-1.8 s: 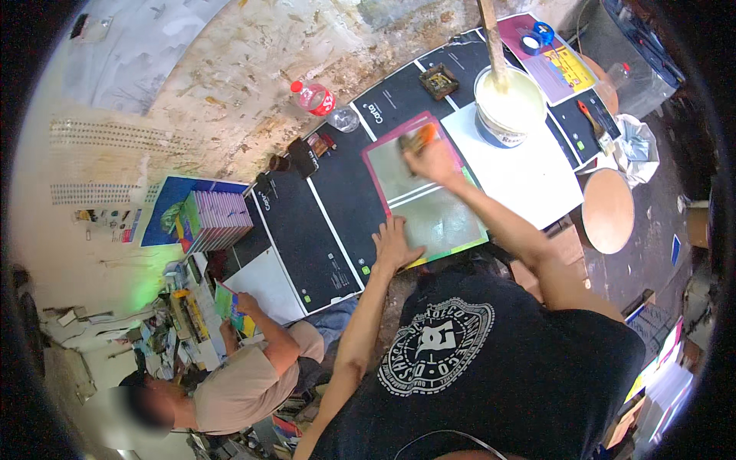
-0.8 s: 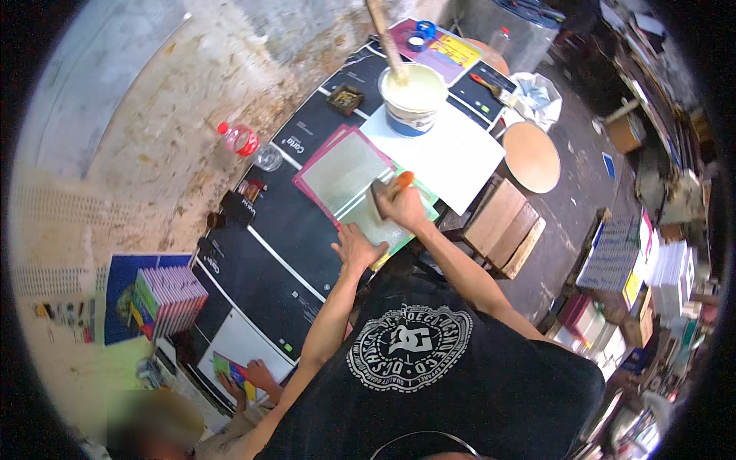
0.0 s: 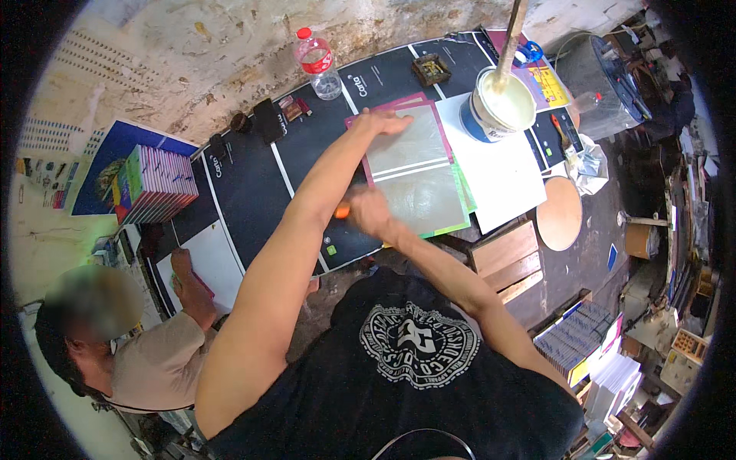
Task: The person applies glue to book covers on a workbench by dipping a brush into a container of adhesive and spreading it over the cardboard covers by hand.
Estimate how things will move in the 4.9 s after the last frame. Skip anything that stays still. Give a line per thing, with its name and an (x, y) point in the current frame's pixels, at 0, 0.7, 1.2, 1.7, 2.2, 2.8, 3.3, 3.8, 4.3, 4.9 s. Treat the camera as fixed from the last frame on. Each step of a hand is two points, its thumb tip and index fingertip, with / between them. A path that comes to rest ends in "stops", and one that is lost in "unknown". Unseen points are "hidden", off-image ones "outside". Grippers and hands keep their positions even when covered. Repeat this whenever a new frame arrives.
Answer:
orange-handled glue brush: (350, 207) (419, 164) (551, 235) (570, 250) (602, 93) (520, 82) (522, 73) (502, 61) (475, 130) (444, 189)
cardboard book cover with colorful edges: (412, 170) (409, 172) (381, 179) (289, 235) (272, 250) stops
left hand: (414, 119)/(397, 115) (370, 173)/(367, 179) (341, 185)/(340, 189) (265, 254)/(266, 257) (245, 271)/(240, 273) (354, 328)/(360, 329) (340, 298)/(341, 296) (399, 223)/(381, 194) (411, 240)/(391, 190) (413, 241)/(383, 192)
right hand: (355, 213)/(346, 196) (411, 165)/(419, 166) (548, 231)/(553, 236) (571, 238)/(568, 239) (602, 88)/(597, 80) (517, 80)/(522, 78) (516, 62)/(522, 67) (488, 69)/(490, 49) (467, 124)/(473, 127) (442, 190)/(442, 188)

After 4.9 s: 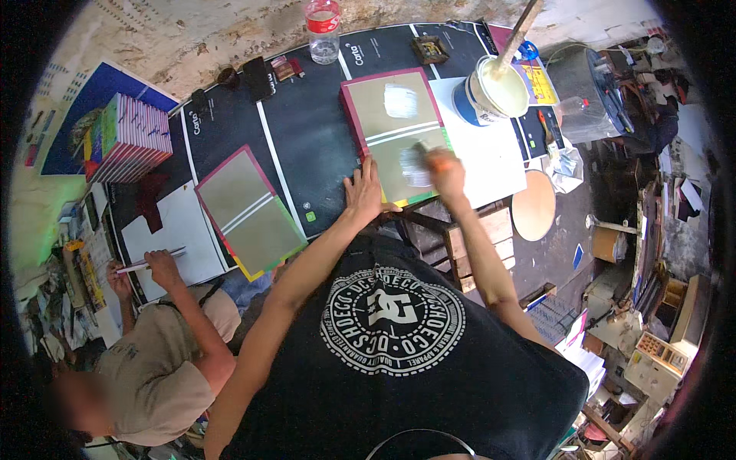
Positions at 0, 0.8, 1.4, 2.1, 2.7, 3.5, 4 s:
orange-handled glue brush: (432, 162) (433, 113) (447, 117) (487, 169) (460, 155) (401, 77) (433, 47)
right hand: (430, 163)/(431, 161) (426, 116)/(429, 111) (425, 113)/(427, 118) (475, 160)/(477, 171) (452, 154)/(458, 160) (396, 86)/(404, 82) (422, 53)/(426, 54)

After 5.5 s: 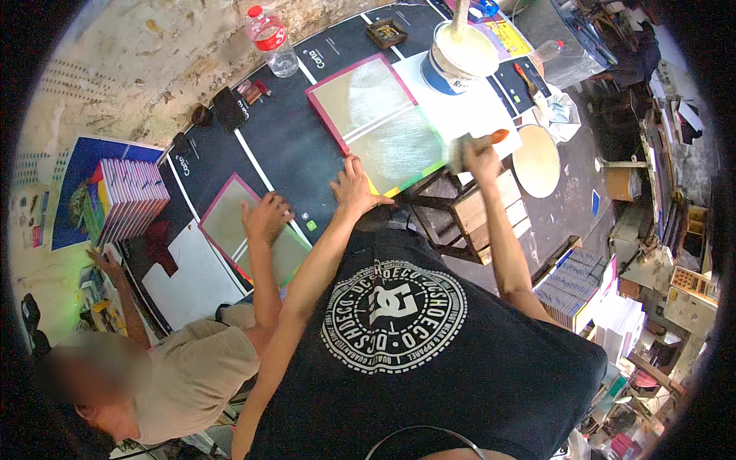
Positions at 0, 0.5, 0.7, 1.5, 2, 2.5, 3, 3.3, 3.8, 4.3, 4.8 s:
orange-handled glue brush: (475, 146) (485, 130) (432, 122) (365, 26) (341, 52) (316, 76) (308, 62) (341, 36) (410, 118) (321, 147) (329, 102)
left hand: (389, 203)/(355, 161) (388, 202)/(353, 157) (388, 202)/(354, 158) (411, 168)/(392, 162) (416, 165)/(395, 160) (417, 163)/(399, 160) (412, 165)/(397, 159) (406, 169)/(394, 160) (343, 60)/(338, 76) (397, 65)/(372, 92) (401, 68)/(372, 90)
right hand: (466, 139)/(472, 149) (469, 125)/(472, 136) (426, 130)/(431, 126) (367, 33)/(368, 27) (348, 67)/(338, 60) (324, 76)/(314, 71) (316, 69)/(310, 64) (337, 45)/(330, 37) (409, 128)/(399, 123) (324, 157)/(311, 142) (332, 106)/(325, 93)

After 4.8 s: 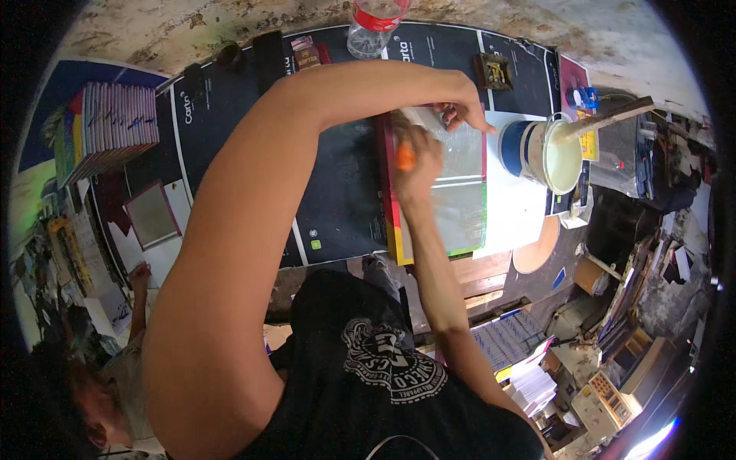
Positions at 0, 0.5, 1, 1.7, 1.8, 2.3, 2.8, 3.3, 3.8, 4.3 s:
orange-handled glue brush: (404, 140) (375, 211) (433, 200) (396, 280) (429, 248) (424, 264) (434, 294) (434, 293) (480, 264) (499, 238)
left hand: (495, 140)/(446, 131) (484, 144)/(445, 125) (488, 140)/(458, 118) (476, 127)/(440, 104) (476, 126)/(447, 103) (478, 130)/(451, 106) (477, 126)/(445, 103) (474, 125)/(442, 107) (473, 127)/(441, 112) (477, 126)/(445, 97)
right hand: (405, 146)/(406, 127) (376, 219)/(372, 201) (436, 203)/(433, 186) (402, 278)/(391, 267) (428, 250)/(420, 234) (429, 267)/(419, 251) (438, 293)/(424, 281) (437, 289)/(424, 278) (479, 268)/(468, 259) (501, 239)/(491, 233)

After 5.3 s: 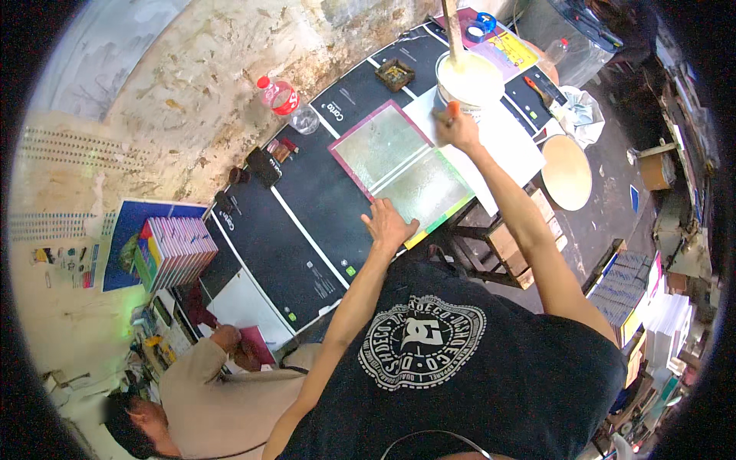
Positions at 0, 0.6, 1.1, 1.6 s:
orange-handled glue brush: (447, 117) (456, 113) (387, 131) (377, 90)
left hand: (415, 223)/(384, 203) (413, 221)/(384, 204) (430, 220)/(407, 209) (428, 224)/(411, 215)
right hand: (433, 121)/(442, 122) (447, 117)/(456, 114) (389, 137)/(385, 130) (378, 99)/(375, 91)

